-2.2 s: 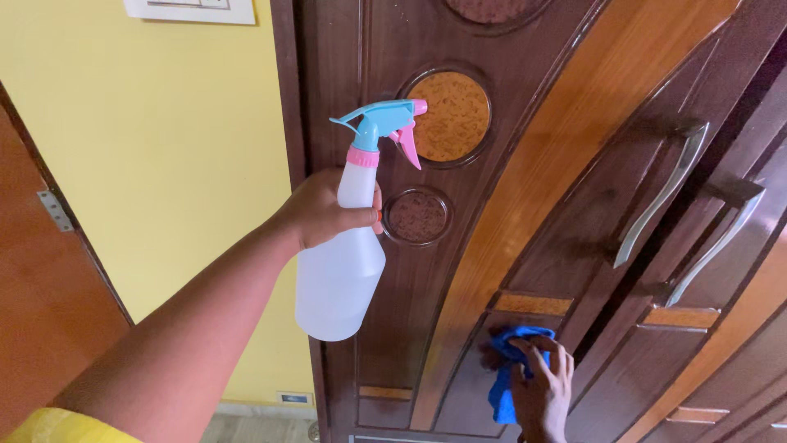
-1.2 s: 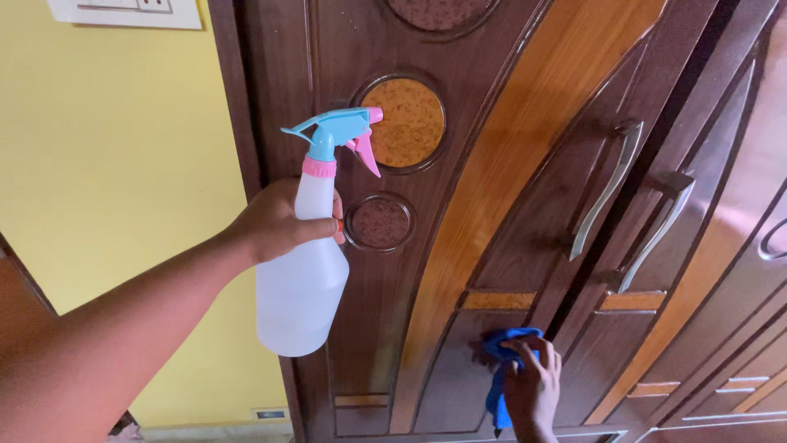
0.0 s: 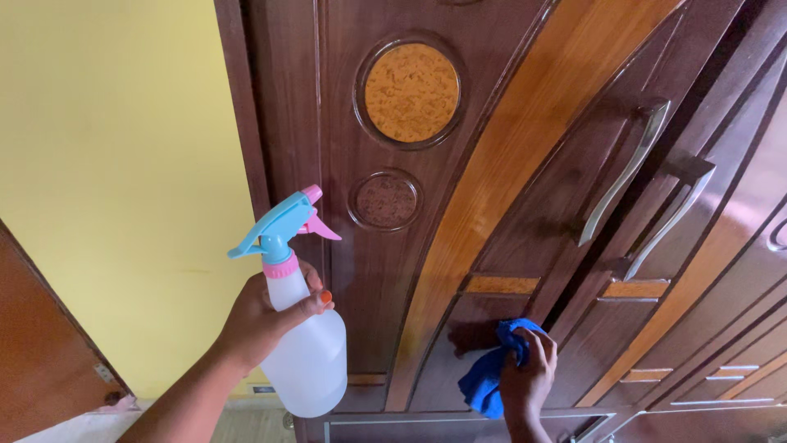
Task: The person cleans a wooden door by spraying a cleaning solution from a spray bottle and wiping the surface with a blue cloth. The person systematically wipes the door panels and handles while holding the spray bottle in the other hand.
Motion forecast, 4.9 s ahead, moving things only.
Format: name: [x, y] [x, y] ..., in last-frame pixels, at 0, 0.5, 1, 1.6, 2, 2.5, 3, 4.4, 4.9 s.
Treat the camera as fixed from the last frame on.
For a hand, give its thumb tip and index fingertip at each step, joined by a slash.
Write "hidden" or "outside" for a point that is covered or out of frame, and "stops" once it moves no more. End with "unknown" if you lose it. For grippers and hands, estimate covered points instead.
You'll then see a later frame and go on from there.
translucent spray bottle with blue and pink head: [298, 324] [295, 357] [285, 397] outside outside outside outside outside outside
blue cleaning cloth: [497, 365] [441, 380] [485, 394] [505, 397] [506, 406] [522, 413] [525, 416] [536, 420] [547, 424]
left hand: [323, 301]/[315, 291] [306, 331]/[308, 312] [312, 353]/[307, 335] [298, 404]/[311, 374] [291, 405]/[291, 360] [299, 402]/[309, 400] [295, 392]/[304, 375] [313, 393]/[321, 390] [337, 384]/[339, 378]
right hand: [513, 353]/[519, 331] [457, 358]/[460, 335] [495, 370]/[499, 347] [517, 366]/[522, 346] [515, 374]/[520, 352] [535, 382]/[540, 358] [538, 384]/[543, 361] [548, 390]/[554, 366] [559, 392]/[566, 369]

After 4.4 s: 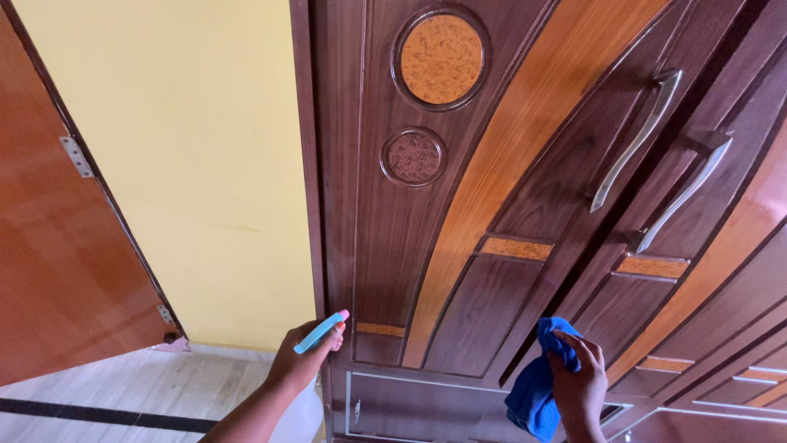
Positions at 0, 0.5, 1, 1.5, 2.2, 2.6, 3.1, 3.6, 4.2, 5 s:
translucent spray bottle with blue and pink head: [304, 394] [320, 390] [350, 387] [371, 386] [354, 303] [341, 200] [343, 197] stops
blue cleaning cloth: [539, 379] [549, 383] [564, 394] [577, 404] [561, 390] [540, 371] [539, 316] [487, 292] [465, 304] [456, 310]
left hand: [339, 324]/[346, 326] [359, 320]/[362, 319] [399, 318]/[389, 335] [429, 327]/[424, 336] [396, 253]/[406, 228] [379, 151]/[411, 118] [380, 137]/[409, 101] stops
right hand: [553, 354]/[561, 333] [563, 356]/[572, 336] [581, 367]/[591, 346] [598, 379]/[609, 359] [580, 366]/[590, 346] [553, 349]/[574, 325] [549, 303]/[569, 281] [492, 294]/[501, 271] [472, 309]/[471, 286] [462, 314]/[475, 291]

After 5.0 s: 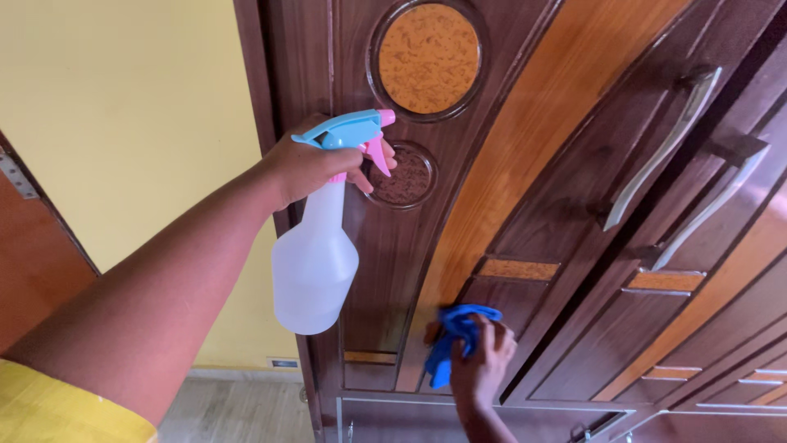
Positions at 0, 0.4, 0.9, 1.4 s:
blue cleaning cloth: [456, 338] [474, 347] [532, 308] [506, 354]
right hand: [463, 343]/[476, 317] [487, 349]/[495, 322] [539, 313]/[552, 288] [519, 351]/[536, 337]

